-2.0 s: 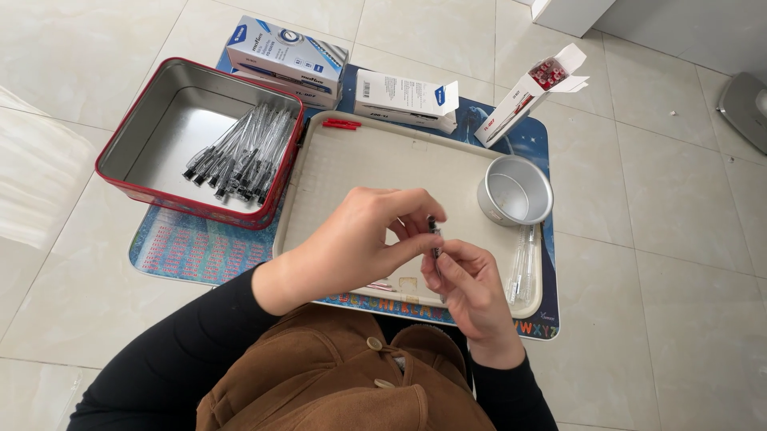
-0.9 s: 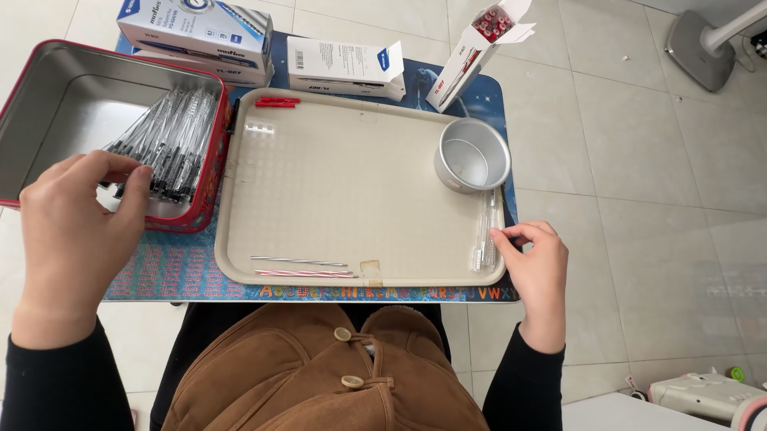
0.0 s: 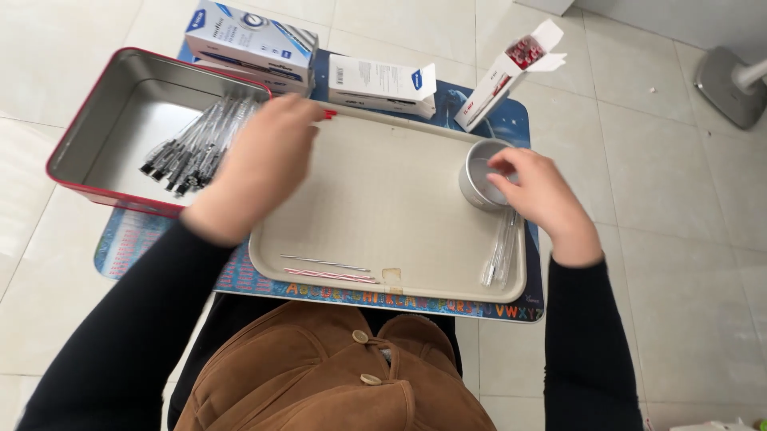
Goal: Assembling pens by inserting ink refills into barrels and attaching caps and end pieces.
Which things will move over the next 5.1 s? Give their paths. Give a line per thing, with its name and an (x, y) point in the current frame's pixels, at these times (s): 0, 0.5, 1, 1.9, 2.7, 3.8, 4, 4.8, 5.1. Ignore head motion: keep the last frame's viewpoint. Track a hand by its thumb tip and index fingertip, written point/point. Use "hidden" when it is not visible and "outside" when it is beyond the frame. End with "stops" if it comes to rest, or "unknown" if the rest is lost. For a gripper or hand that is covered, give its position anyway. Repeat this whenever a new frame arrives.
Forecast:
black pen end piece: hidden hidden hidden (236, 231) (302, 164) stops
black ink refill: (326, 262) (326, 262) (326, 262) (326, 262) (326, 262) (385, 265) (394, 262) (375, 262) (362, 261)
clear pen barrel: hidden hidden hidden hidden hidden (494, 247) (494, 247) (487, 244) (476, 243)
small metal spring: hidden hidden hidden hidden (448, 247) (414, 253) (410, 258) (400, 256) (390, 254)
left hand: (305, 130)/(318, 122) (290, 145)/(295, 117) (307, 143)/(325, 128) (232, 251)/(242, 235) (304, 213)/(305, 215) (371, 284)/(393, 259) (375, 285)/(402, 257) (364, 268)/(393, 262) (356, 266)/(382, 259)
right hand: (494, 177)/(491, 165) (474, 185)/(474, 172) (465, 185)/(463, 168) (482, 194)/(477, 184) (460, 240)/(455, 234) (428, 251)/(427, 242) (425, 253)/(425, 245) (480, 251)/(493, 264) (466, 249)/(481, 256)

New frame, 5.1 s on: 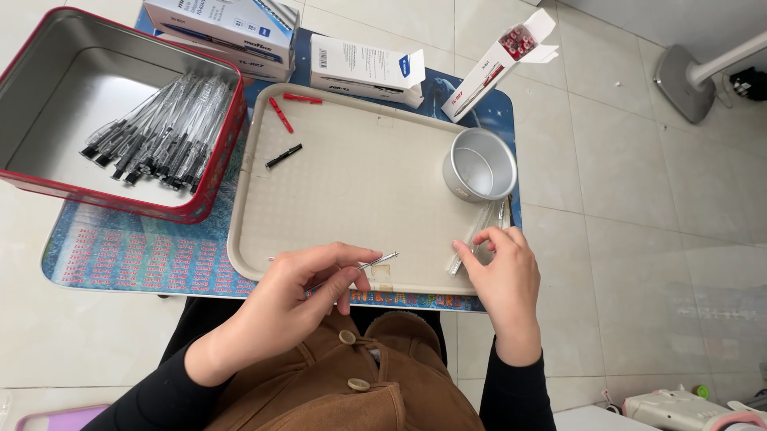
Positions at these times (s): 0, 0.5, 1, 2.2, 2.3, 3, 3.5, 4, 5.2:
black pen end piece: (284, 156) (284, 156) (284, 156) (292, 154) (301, 160) (391, 239) (392, 248) (411, 254) hidden
black ink refill: (362, 266) (360, 272) (390, 261) hidden hidden hidden hidden hidden hidden
clear pen barrel: (470, 239) (472, 283) (442, 246) (439, 231) (437, 233) (437, 238) (441, 246) (451, 237) hidden
left hand: (354, 270)/(381, 262) (350, 278)/(379, 270) (361, 277)/(386, 259) (269, 178)/(271, 174) (274, 181)/(277, 179) (362, 237)/(361, 253) (393, 274)/(398, 233) (396, 272)/(405, 257) (248, 179)/(237, 191)
right hand: (458, 245)/(472, 252) (471, 278)/(475, 288) (455, 241)/(448, 243) (448, 230)/(436, 224) (446, 231)/(435, 227) (444, 237)/(430, 230) (441, 245)/(426, 239) (427, 255)/(414, 245) (487, 207)/(479, 209)

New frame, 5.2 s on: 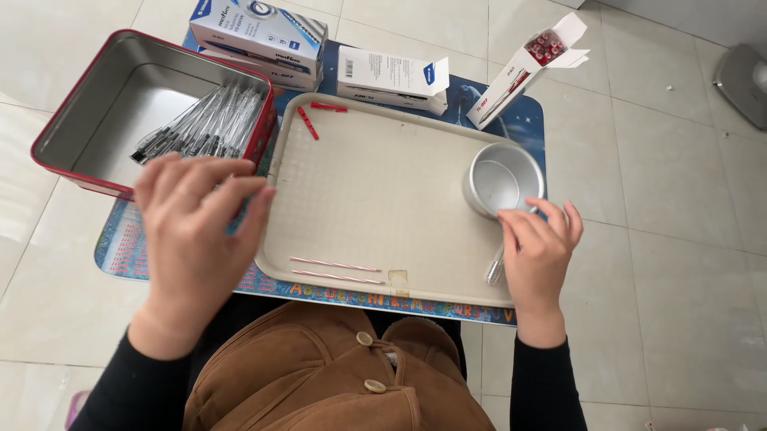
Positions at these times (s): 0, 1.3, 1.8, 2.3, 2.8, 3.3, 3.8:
round metal cup: (503, 181) (490, 189) stops
left hand: (269, 181)/(259, 192) (480, 231)/(475, 223) (484, 220)/(492, 223) (483, 215)/(492, 218) (502, 222)/(509, 217) (505, 213)/(510, 204) (412, 259)/(405, 248)
right hand: (509, 215)/(500, 217) (493, 232)/(489, 233) (501, 223)/(497, 225) (499, 221)/(498, 220) (499, 219)/(517, 205) (496, 218)/(514, 194) (551, 239)/(557, 236)

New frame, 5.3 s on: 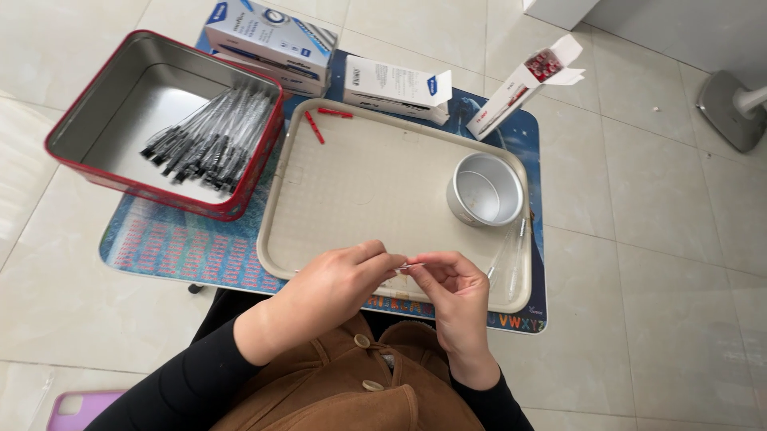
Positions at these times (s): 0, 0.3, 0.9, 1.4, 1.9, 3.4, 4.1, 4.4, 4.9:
red pen end piece: (314, 127) (314, 127) (314, 127) (314, 127) (314, 127) (405, 253) (413, 265) (420, 278) hidden
red ink refill: (389, 268) (398, 259) (452, 311) (433, 279) hidden hidden hidden hidden hidden
clear pen barrel: (500, 251) (501, 256) (521, 270) (492, 261) (461, 262) (466, 267) (466, 277) (461, 291) (225, 128)
small metal spring: (409, 265) (421, 254) (472, 310) (448, 276) hidden hidden hidden hidden hidden
left hand: (392, 270)/(394, 272) (389, 263)/(401, 265) (432, 314)/(452, 308) (414, 289)/(428, 283) (420, 215)/(440, 181) (403, 251)/(401, 258) (399, 245)/(407, 236) (409, 248)/(416, 264) (206, 140)/(196, 164)
right hand: (411, 267)/(418, 257) (493, 261)/(504, 279) (515, 280)/(503, 280) (485, 264)/(481, 257) (473, 268)/(472, 253) (452, 269)/(452, 258) (441, 278)/(443, 263) (434, 286)/(435, 275) (523, 274)/(521, 273)

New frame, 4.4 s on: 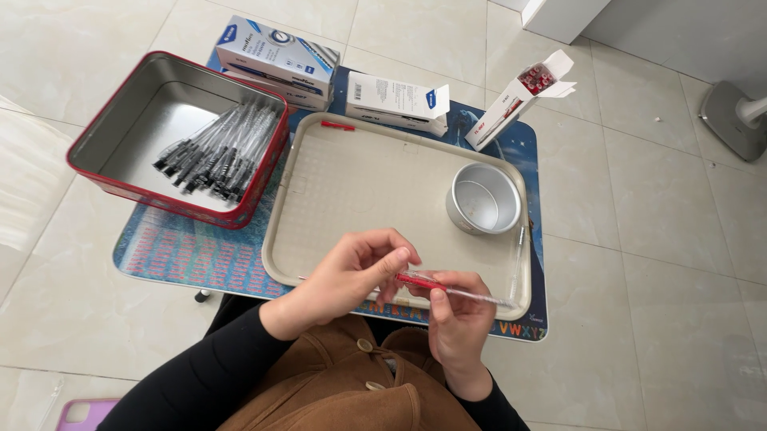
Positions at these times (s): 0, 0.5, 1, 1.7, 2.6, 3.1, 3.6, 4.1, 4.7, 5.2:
round metal cup: (483, 199) (483, 199) (483, 199) (483, 199) (479, 196) (478, 194) (471, 193) (492, 180) (495, 191) (489, 193)
red pen end piece: (419, 281) hidden hidden (137, 150) stops
red ink refill: (365, 290) (365, 290) (365, 290) (365, 290) (343, 263) (341, 261) (339, 263) (336, 259) (334, 260) (334, 251)
clear pen barrel: (458, 292) (242, 140) (154, 116) (152, 123) stops
clear pen barrel: (518, 266) (518, 266) (516, 269) (523, 268) (459, 280) stops
left hand: (409, 252)/(416, 268) (222, 151)/(212, 172) (140, 146)/(134, 153) (334, 278)/(324, 268) (335, 265)/(324, 265) (336, 265)/(325, 264) (333, 265)/(324, 264) (333, 264)/(322, 263) (334, 264)/(324, 261) (333, 258)/(324, 258)
right hand: (434, 290)/(435, 279) (520, 279)/(519, 278) (514, 275)/(525, 278) (539, 284)/(535, 284) (455, 223)/(466, 219) (454, 232)/(462, 219) (457, 238)/(451, 216) (481, 201)/(481, 185) (472, 209)/(478, 185) (504, 200)/(518, 177)

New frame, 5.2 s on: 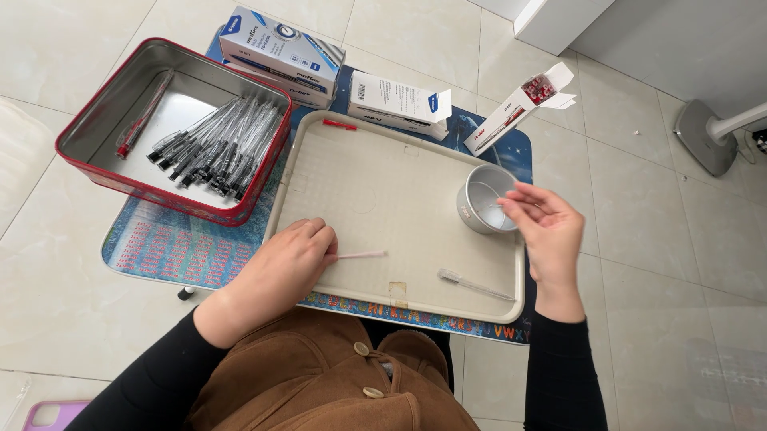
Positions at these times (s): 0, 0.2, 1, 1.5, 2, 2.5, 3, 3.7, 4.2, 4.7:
red ink refill: (350, 255) (350, 237) (355, 245) (358, 246) (382, 244) (384, 252) (385, 254) (382, 255) (386, 268) (390, 269)
clear pen barrel: (476, 286) (476, 286) (476, 286) (476, 286) (476, 286) (476, 286) (476, 286) (476, 286) (476, 286) (456, 273)
small metal spring: (496, 205) (480, 214) (400, 253) (406, 257) (420, 249) (412, 257) (410, 259) (408, 258) (412, 268) (416, 272)
left hand: (332, 258)/(323, 258) (342, 256)/(329, 251) (348, 251)/(331, 248) (345, 246)/(333, 245) (338, 251)/(365, 244) (343, 250)/(367, 252) (344, 251)/(368, 253) (340, 253)/(363, 256) (349, 269)/(363, 274) (343, 272)/(375, 267)
right hand: (503, 204)/(517, 183) (490, 221)/(496, 204) (408, 254)/(405, 249) (411, 257)/(407, 259) (423, 254)/(418, 250) (420, 259)/(413, 256) (416, 261)/(409, 258) (418, 262)/(410, 259) (406, 280)/(406, 257) (450, 280)/(448, 273)

